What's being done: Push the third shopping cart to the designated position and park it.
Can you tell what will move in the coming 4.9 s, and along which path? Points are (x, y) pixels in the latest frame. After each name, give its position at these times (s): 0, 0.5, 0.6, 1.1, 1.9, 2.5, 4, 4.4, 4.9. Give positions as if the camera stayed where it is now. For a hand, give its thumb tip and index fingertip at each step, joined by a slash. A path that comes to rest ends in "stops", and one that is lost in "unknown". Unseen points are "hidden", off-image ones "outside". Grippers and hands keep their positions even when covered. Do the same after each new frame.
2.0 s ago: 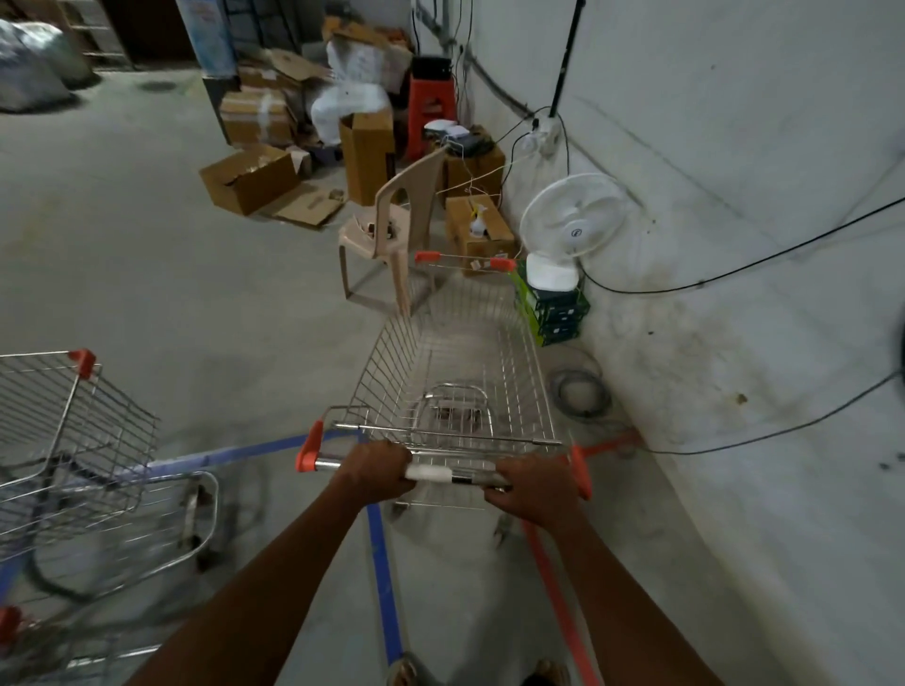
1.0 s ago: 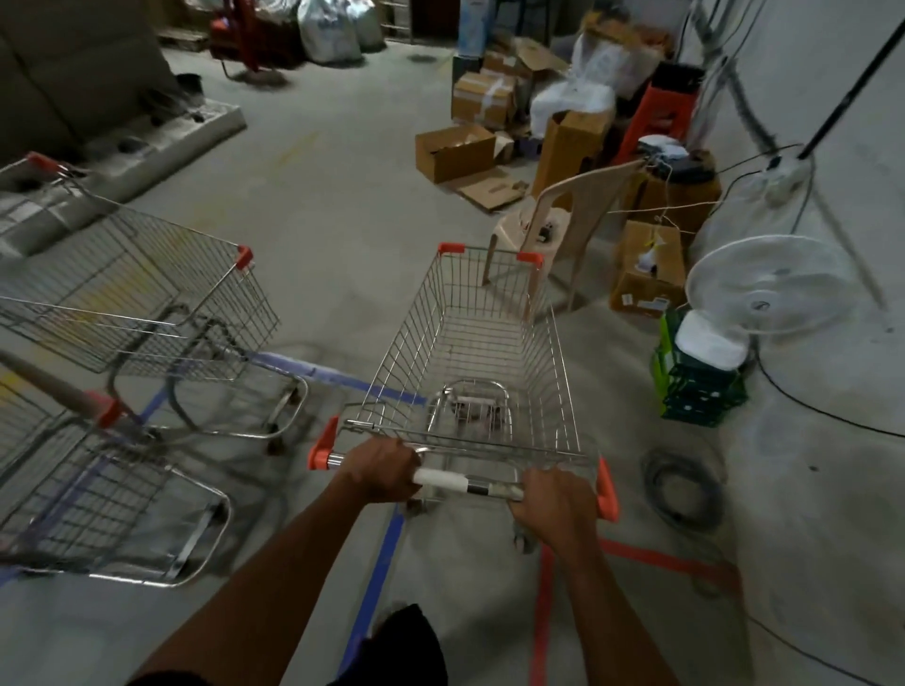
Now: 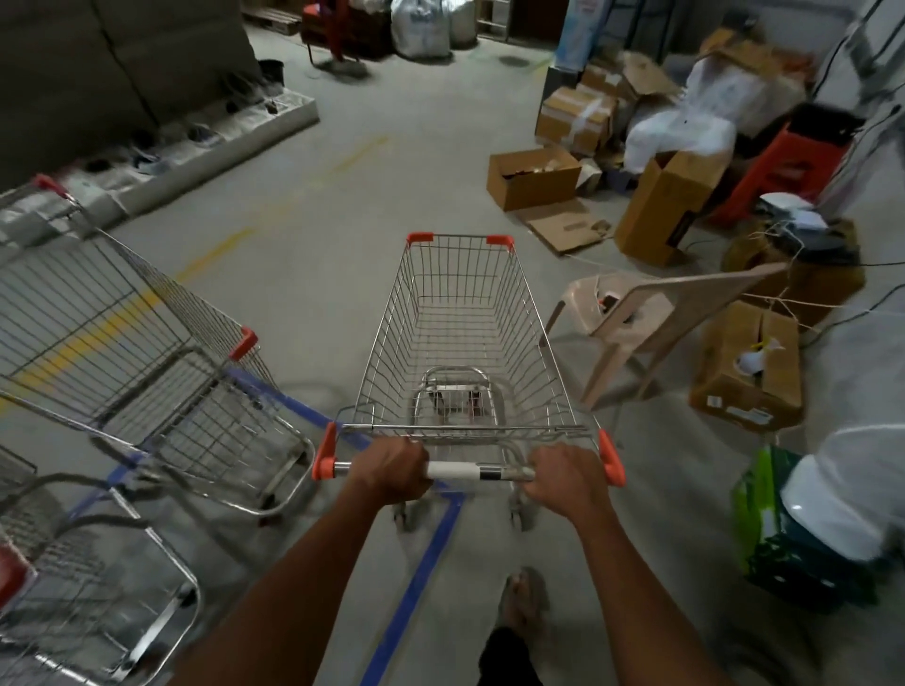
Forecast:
metal shopping cart with white handle label: (460, 354) (426, 237) (418, 225) (373, 173) (285, 120) (212, 109) outside outside outside
left hand: (427, 474)/(417, 466) (421, 329)/(413, 330) (420, 314)/(413, 315) (404, 244)/(394, 250) (339, 165)/(330, 177) (279, 143)/(273, 152) (54, 129)/(53, 141) outside outside
right hand: (523, 471)/(531, 465) (488, 313)/(501, 312) (483, 292)/(494, 291) (454, 213)/(451, 212) (361, 143)/(360, 143) (284, 126)/(281, 125) (38, 118)/(31, 118) outside outside

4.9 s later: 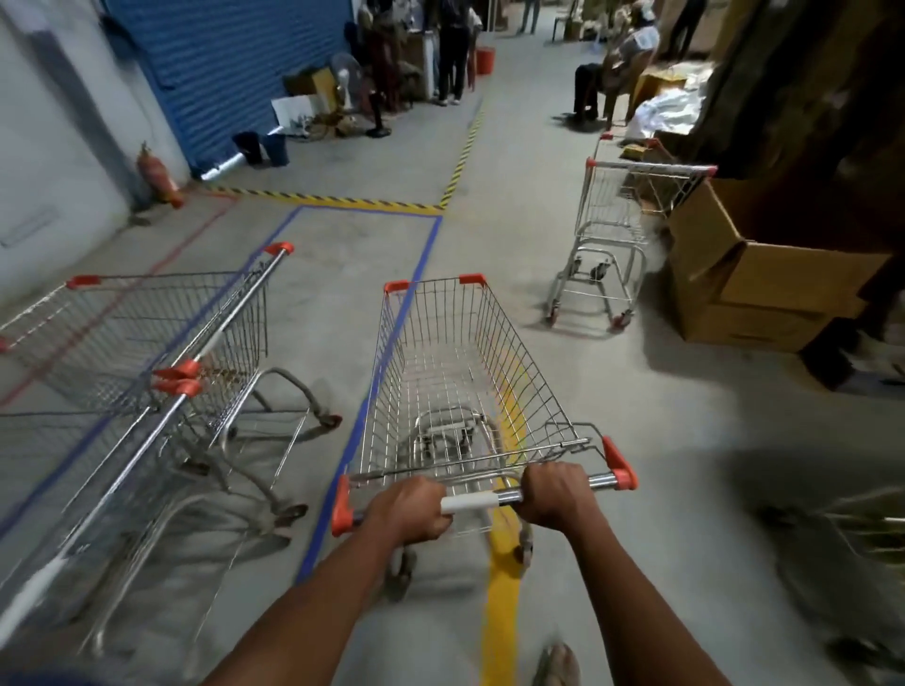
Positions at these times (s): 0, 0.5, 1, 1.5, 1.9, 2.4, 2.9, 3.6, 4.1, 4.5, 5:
metal shopping cart with white handle label: (452, 393) (463, 293) (423, 236) (390, 203) (361, 189) (305, 181) (280, 180) (270, 184) (267, 183) (270, 183) (275, 181)
left hand: (447, 515)/(438, 507) (489, 384)/(476, 384) (474, 296)/(463, 302) (445, 245)/(434, 254) (418, 227)/(409, 237) (363, 218)/(355, 227) (330, 223)/(322, 231) (320, 227)/(311, 234) stops
right hand: (516, 496)/(536, 493) (532, 362)/(537, 355) (498, 276)/(500, 273) (455, 227)/(456, 223) (421, 209)/(419, 207) (372, 203)/(371, 191) (338, 202)/(340, 199) (326, 202)/(330, 201) (326, 206)/(328, 201) (329, 209)/(333, 205) (333, 208)/(337, 203)

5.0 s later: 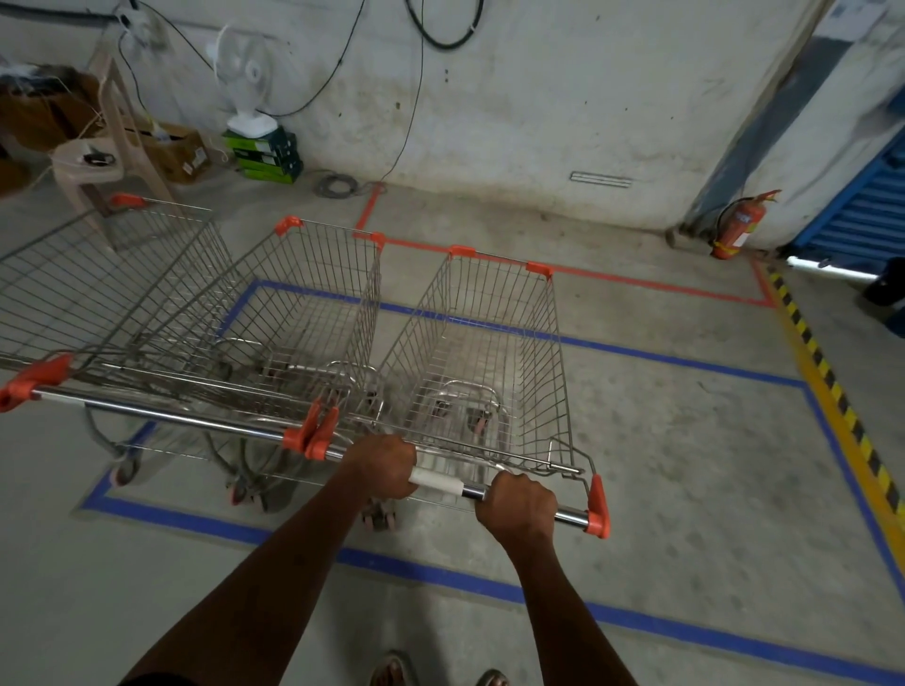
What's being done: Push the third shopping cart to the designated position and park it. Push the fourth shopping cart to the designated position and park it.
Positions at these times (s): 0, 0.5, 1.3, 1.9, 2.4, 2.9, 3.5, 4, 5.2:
metal shopping cart with white handle label: (474, 373) (474, 372) (438, 401) stops
left hand: (411, 481)/(406, 463) (413, 482)/(410, 464) (334, 510)/(328, 501) outside unknown
right hand: (480, 492)/(498, 497) (481, 492)/(499, 498) (418, 475)/(426, 462) outside unknown

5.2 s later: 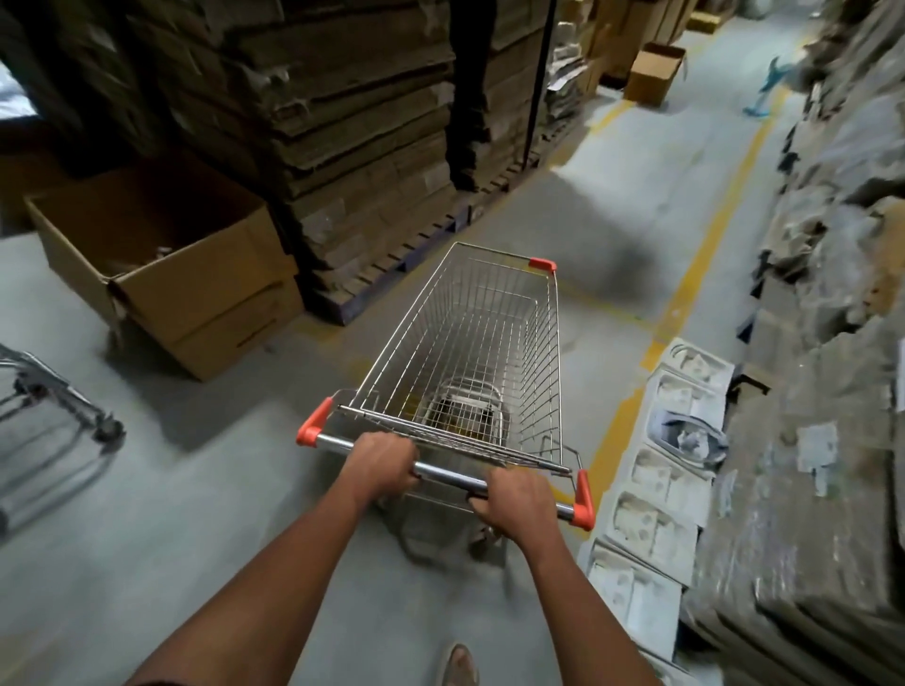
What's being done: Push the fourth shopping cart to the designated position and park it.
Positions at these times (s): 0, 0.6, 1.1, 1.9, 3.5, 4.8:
metal shopping cart missing one red corner cap: (474, 368) (461, 347) (427, 334) (371, 309) (270, 324) (110, 396)
left hand: (411, 475)/(398, 468) (471, 433)/(455, 429) (500, 385)/(480, 388) (481, 298)/(470, 310) (407, 220)/(403, 230) (250, 255)/(250, 272)
right hand: (472, 496)/(493, 491) (527, 436)/(542, 427) (544, 363)/(545, 355) (501, 269)/(500, 263) (386, 199)/(378, 198) (224, 236)/(212, 241)

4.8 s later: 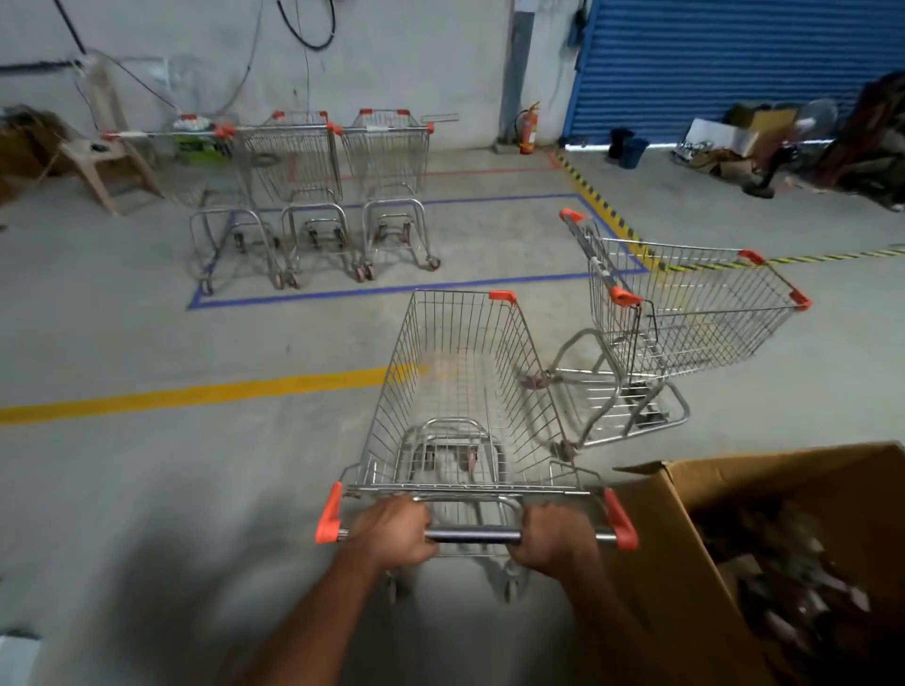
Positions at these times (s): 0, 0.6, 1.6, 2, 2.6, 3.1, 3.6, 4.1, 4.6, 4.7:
metal shopping cart missing one red corner cap: (467, 407) (458, 269) (465, 156) (472, 134) (480, 107) (482, 95) (488, 89) stops
left hand: (432, 543)/(420, 533) (431, 359)/(422, 357) (447, 226)/(442, 230) (459, 195)/(453, 200) (476, 159)/(471, 163) (481, 143)/(475, 146) (486, 134)/(479, 138) (483, 131)/(479, 133) stops
right hand: (505, 534)/(529, 526) (482, 358)/(499, 361) (483, 226)/(495, 231) (489, 196)/(500, 201) (502, 160)/(512, 163) (510, 149)/(516, 148) (510, 133)/(514, 134) (507, 129)/(511, 129) stops

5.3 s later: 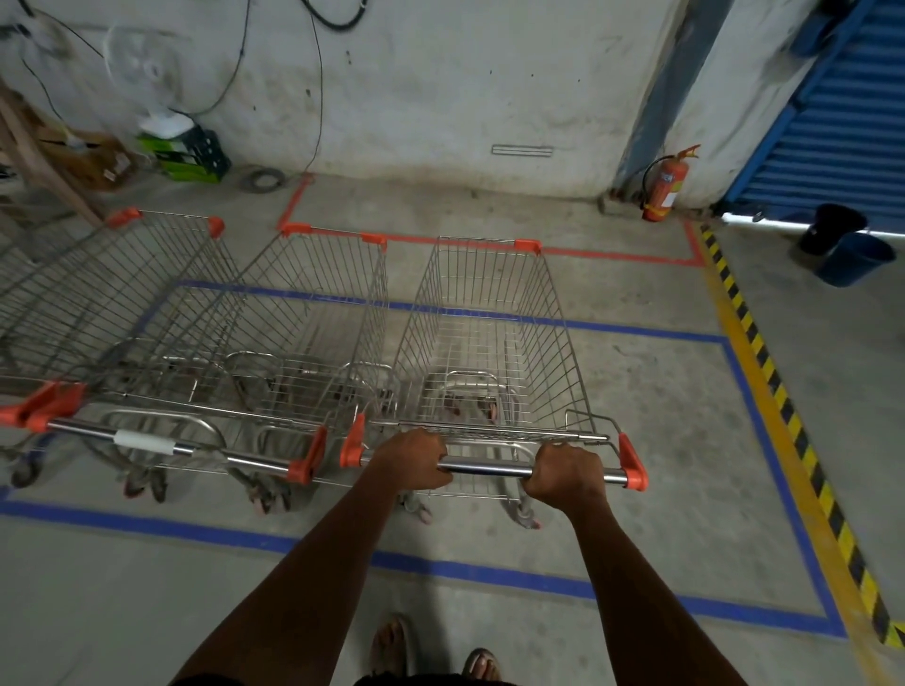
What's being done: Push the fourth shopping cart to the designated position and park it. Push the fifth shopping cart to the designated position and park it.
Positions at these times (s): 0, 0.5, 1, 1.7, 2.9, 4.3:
metal shopping cart missing one red corner cap: (488, 354) (475, 360) (464, 366) (461, 373) outside hidden
left hand: (449, 471)/(434, 463) (439, 481)/(425, 474) (423, 487)/(410, 481) (426, 494)/(415, 486) outside unknown
right hand: (525, 471)/(545, 469) (513, 480)/(539, 482) (504, 488)/(525, 491) (495, 493)/(520, 489) outside unknown

